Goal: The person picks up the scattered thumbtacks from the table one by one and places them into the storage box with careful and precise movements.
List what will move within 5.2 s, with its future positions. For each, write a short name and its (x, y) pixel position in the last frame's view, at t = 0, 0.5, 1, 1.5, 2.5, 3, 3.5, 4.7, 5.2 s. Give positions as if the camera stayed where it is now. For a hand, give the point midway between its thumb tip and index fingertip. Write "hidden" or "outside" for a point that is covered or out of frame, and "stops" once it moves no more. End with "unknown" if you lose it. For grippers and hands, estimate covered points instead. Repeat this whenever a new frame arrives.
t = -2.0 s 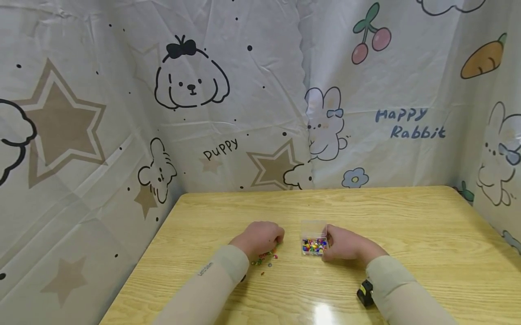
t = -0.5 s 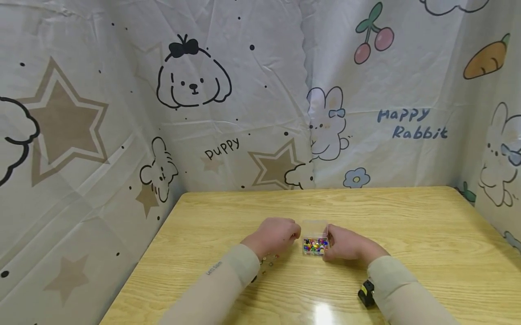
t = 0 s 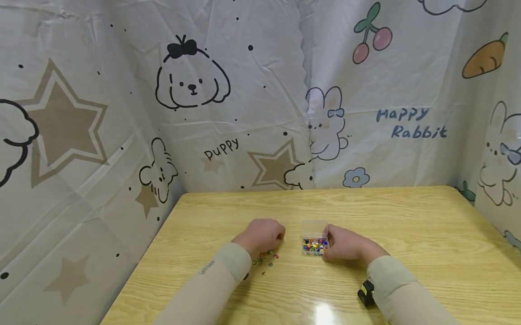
small colored thumbtack: hidden (282, 239) (305, 241) (310, 245) hidden hidden hidden hidden hidden
small colored thumbtack: hidden hidden hidden hidden (268, 244) (274, 240) (298, 240) hidden hidden
left hand: (273, 237) (273, 236) (293, 238) (299, 244) (261, 235) (266, 236) (289, 237) (293, 238) (266, 233)

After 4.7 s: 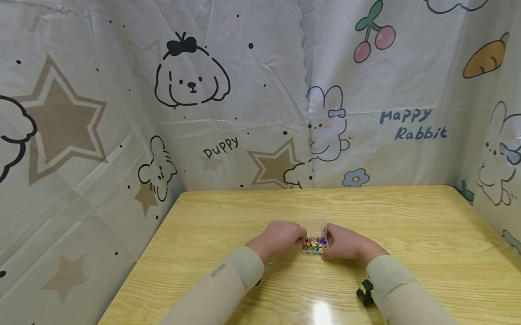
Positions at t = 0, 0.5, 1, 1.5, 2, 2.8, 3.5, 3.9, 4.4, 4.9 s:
small colored thumbtack: hidden (268, 248) (266, 245) (287, 237) (310, 242) hidden hidden hidden hidden hidden
orange thumbtack: (275, 248) (275, 248) (275, 248) hidden hidden hidden (276, 249) (281, 246) (297, 239) (310, 244)
left hand: (292, 237) (265, 233) (260, 236) (279, 234) (298, 239) (293, 237) (271, 244) (273, 243) (289, 238) (299, 241)

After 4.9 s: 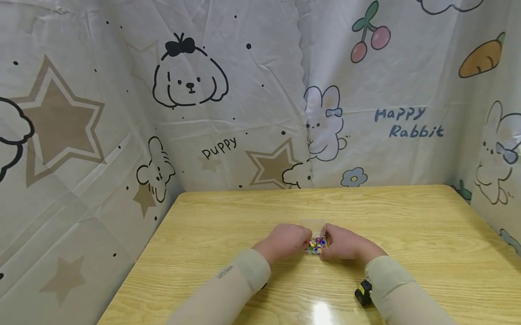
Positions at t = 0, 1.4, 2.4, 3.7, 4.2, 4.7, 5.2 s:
small colored thumbtack: hidden (270, 248) (280, 242) hidden hidden hidden hidden
small colored thumbtack: hidden hidden hidden hidden hidden (266, 249) (281, 238)
left hand: (298, 240) (265, 238) (273, 241) (290, 238) (269, 238) (261, 239) (275, 236)

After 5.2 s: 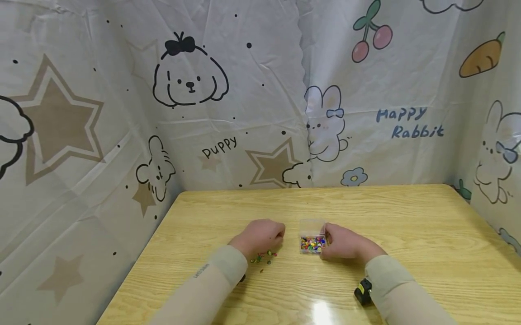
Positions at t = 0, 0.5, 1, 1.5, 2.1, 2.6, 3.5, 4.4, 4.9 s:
small colored thumbtack: (281, 237) (305, 241) (308, 243) hidden hidden hidden hidden hidden hidden
small colored thumbtack: hidden hidden hidden hidden (262, 247) (262, 246) (295, 239) hidden hidden
left hand: (275, 236) (295, 238) (297, 241) (281, 231) (256, 240) (256, 240) (287, 235) (289, 237) (265, 246)

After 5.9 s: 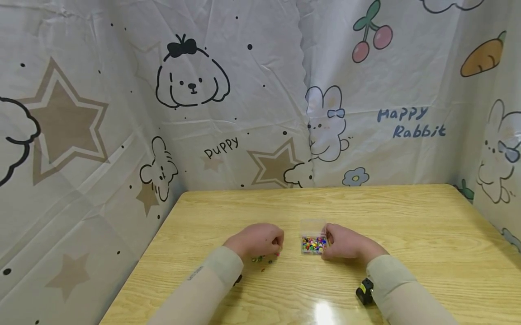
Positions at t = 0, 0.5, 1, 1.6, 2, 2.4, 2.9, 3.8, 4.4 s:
yellow thumbtack: (278, 246) (303, 242) (306, 246) hidden hidden hidden hidden hidden hidden
red thumbtack: hidden hidden hidden hidden (277, 252) (284, 250) (303, 240) (305, 243) hidden
left hand: (272, 243) (294, 240) (297, 242) (275, 245) (270, 249) (276, 247) (293, 238) (294, 239) (271, 244)

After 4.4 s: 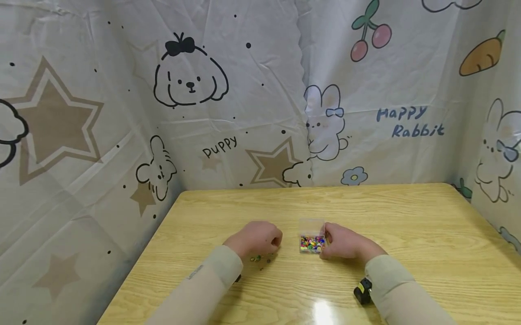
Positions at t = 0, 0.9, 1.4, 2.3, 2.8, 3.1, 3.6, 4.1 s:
small colored thumbtack: hidden (277, 245) (303, 238) (311, 244) hidden hidden hidden hidden
left hand: (269, 243) (272, 243) (293, 237) (300, 239) (279, 234) (264, 231) (255, 238) (265, 236)

